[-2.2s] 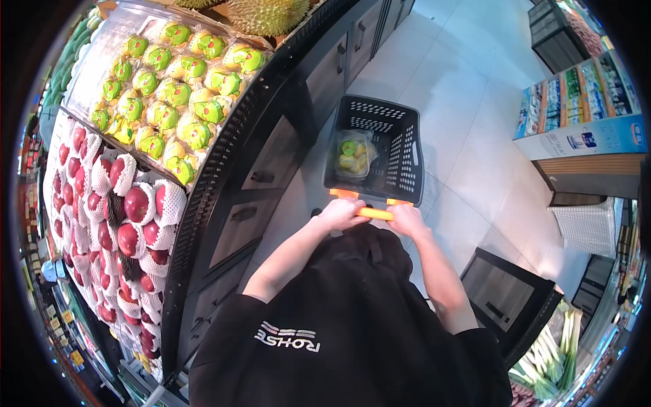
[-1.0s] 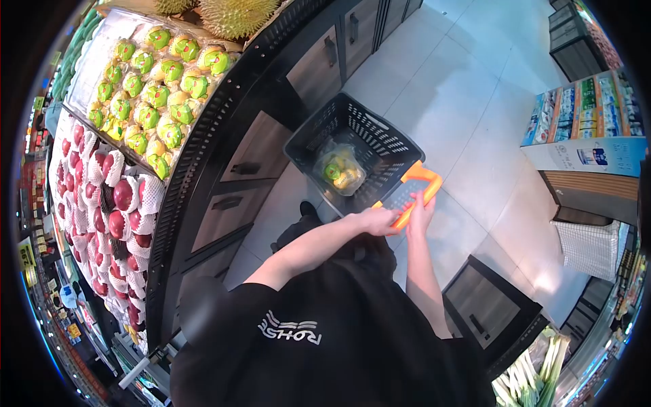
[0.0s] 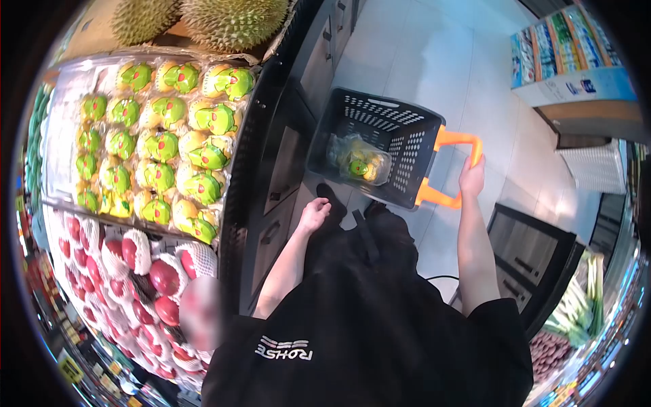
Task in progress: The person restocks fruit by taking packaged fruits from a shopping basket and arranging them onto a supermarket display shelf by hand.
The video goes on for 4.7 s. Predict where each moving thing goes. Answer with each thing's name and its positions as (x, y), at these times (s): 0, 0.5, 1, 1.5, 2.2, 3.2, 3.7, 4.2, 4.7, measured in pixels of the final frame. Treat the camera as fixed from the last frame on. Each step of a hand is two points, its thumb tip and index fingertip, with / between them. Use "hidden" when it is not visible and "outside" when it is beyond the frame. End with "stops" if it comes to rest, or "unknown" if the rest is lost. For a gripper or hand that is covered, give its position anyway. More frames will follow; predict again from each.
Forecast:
FreshFruit pack of yellow fruit: (364, 165) (364, 165) (365, 165) (361, 169) (362, 169) (306, 186) (223, 232) (151, 211) (95, 144)
left hand: (328, 204)/(326, 200) (328, 190)/(326, 188) (357, 160)/(348, 159) (359, 163)/(352, 160) (367, 167)/(364, 165) (302, 189)/(289, 177) (213, 241)/(204, 221) (153, 237)/(132, 223) (94, 157)/(85, 166)
right hand: (469, 160)/(482, 154) (376, 177)/(379, 177) (372, 168)/(380, 170) (365, 166)/(371, 168) (364, 161)/(364, 164) (304, 189)/(296, 164) (222, 242)/(213, 211) (145, 205)/(147, 191) (98, 152)/(102, 123)

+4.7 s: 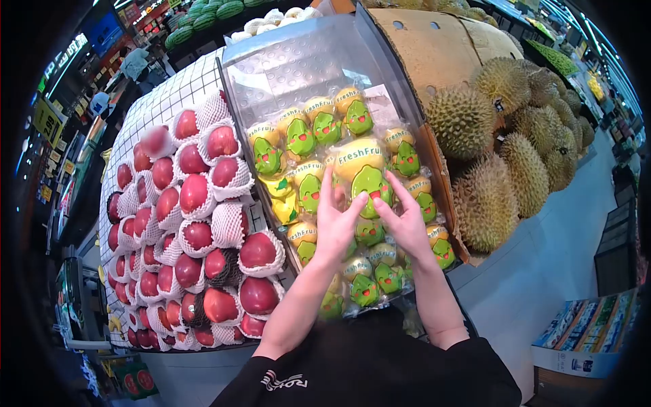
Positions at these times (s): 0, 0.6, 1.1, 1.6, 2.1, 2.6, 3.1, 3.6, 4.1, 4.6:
FreshFruit pack of yellow fruit: (364, 177) (380, 95) (382, 96) (378, 91) (379, 95) (386, 101) stops
left hand: (365, 196)/(330, 166) (380, 102)/(358, 88) (382, 110)/(371, 99) (383, 117)/(382, 103) (380, 142)/(371, 126) (395, 272)/(393, 245) (360, 374)/(367, 365) (351, 365)/(352, 356) (388, 361)/(386, 354) (416, 338)/(412, 329)
right hand: (374, 202)/(386, 175) (390, 103)/(395, 94) (391, 109)/(391, 99) (374, 101)/(380, 86) (372, 113)/(381, 92) (391, 185)/(399, 166) (376, 341)/(378, 335) (374, 365)/(378, 359) (414, 362)/(410, 361) (411, 343)/(410, 343)

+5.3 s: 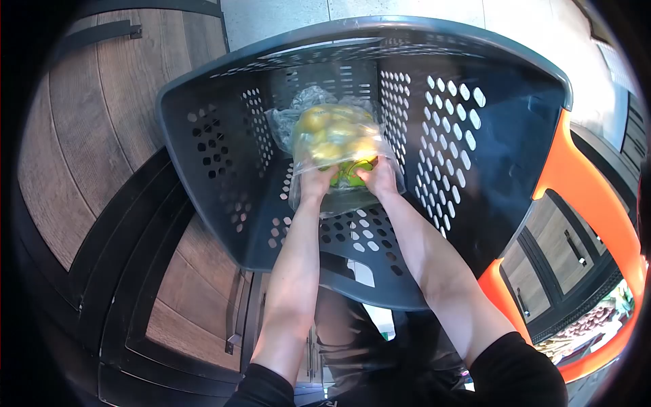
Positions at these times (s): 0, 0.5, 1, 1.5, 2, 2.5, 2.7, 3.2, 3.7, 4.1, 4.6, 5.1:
FreshFruit pack of yellow fruit: (331, 166) (331, 172) (333, 172) (317, 246) outside outside outside outside outside outside hidden outside
FreshFruit pack of yellow fruit: (360, 164) (358, 169) (364, 176) (379, 265) hidden hidden hidden hidden hidden hidden hidden hidden
left hand: (337, 169)/(318, 149) (339, 165)/(327, 148) (344, 179)/(323, 162) (320, 257)/(302, 217) outside unknown
right hand: (358, 171)/(371, 156) (350, 166)/(358, 151) (355, 185)/(364, 163) (375, 281)/(378, 239) unknown

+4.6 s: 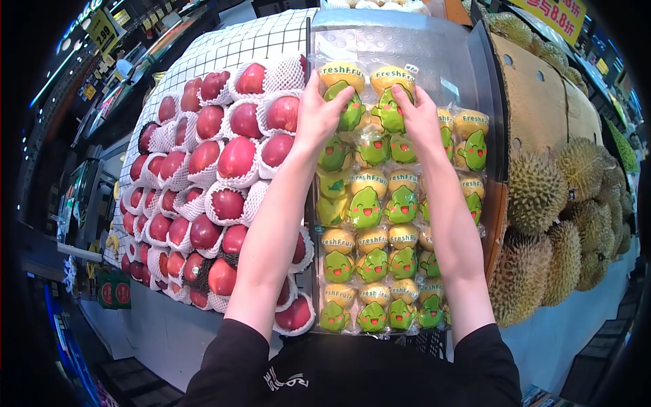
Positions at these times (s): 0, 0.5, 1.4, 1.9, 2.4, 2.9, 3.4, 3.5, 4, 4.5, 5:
FreshFruit pack of yellow fruit: (342, 96) (340, 77) (335, 74) (332, 74) (333, 79) stops
FreshFruit pack of yellow fruit: (392, 98) (376, 76) (368, 78) (367, 74) (372, 79) stops
left hand: (354, 89)/(341, 70) (338, 69)/(315, 51) (351, 81)/(329, 60) (353, 85)/(341, 64) (367, 96)/(356, 79) (348, 335)/(363, 324) (315, 393)/(329, 387) (315, 393)/(329, 388) (327, 376)/(333, 368) (362, 385)/(363, 376) (391, 367)/(391, 361)
right hand: (393, 86)/(397, 83) (372, 65)/(391, 65) (367, 76)/(392, 63) (363, 77)/(380, 58) (374, 119)/(384, 99) (375, 292)/(377, 276) (340, 363)/(340, 357) (339, 367)/(339, 362) (344, 377)/(347, 373) (379, 387)/(376, 384) (388, 369)/(385, 366)

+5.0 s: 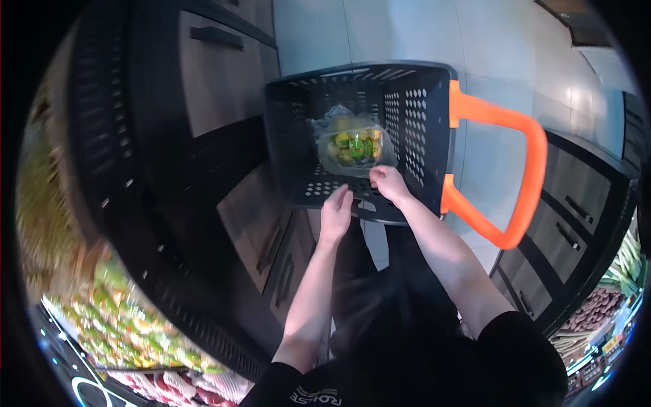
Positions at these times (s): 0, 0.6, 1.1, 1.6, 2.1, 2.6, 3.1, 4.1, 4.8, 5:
FreshFruit pack of yellow fruit: (346, 148) (353, 141) (355, 137) (360, 142) (345, 146) (315, 242) outside outside outside outside
FreshFruit pack of yellow fruit: (368, 146) (370, 140) (372, 143) (375, 140) (369, 148) (364, 221) (308, 405) outside outside outside
left hand: (349, 193)/(344, 185) (357, 143)/(355, 142) (361, 143)/(353, 139) (366, 145)/(360, 139) (353, 153)/(350, 146) (327, 250)/(318, 211) (256, 403)/(254, 375) outside outside outside
right hand: (371, 173)/(369, 175) (369, 144)/(376, 137) (372, 147)/(380, 143) (369, 144)/(380, 144) (365, 152)/(365, 152) (364, 230)/(355, 196) outside/(277, 375) outside outside outside

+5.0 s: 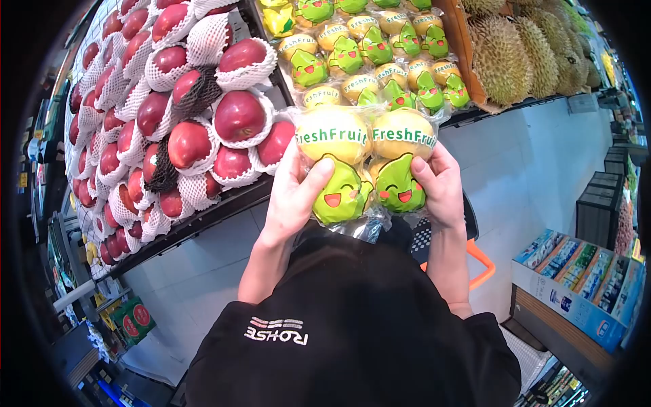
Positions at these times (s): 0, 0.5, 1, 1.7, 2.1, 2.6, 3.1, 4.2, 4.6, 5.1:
FreshFruit pack of yellow fruit: (336, 165) (387, 146) (416, 141) (425, 140) (387, 121) (342, 53) outside outside stops
FreshFruit pack of yellow fruit: (402, 161) (436, 146) (459, 136) (464, 135) (435, 116) (397, 48) outside outside outside outside
left hand: (330, 162)/(328, 125) (383, 137)/(375, 113) (414, 134)/(403, 111) (423, 131)/(410, 110) (391, 117)/(374, 95) (348, 47)/(308, 30) outside outside unknown
right hand: (413, 158)/(405, 128) (448, 140)/(435, 121) (471, 130)/(459, 109) (472, 140)/(460, 107) (436, 128)/(433, 87) (397, 46)/(399, 25) outside outside outside outside

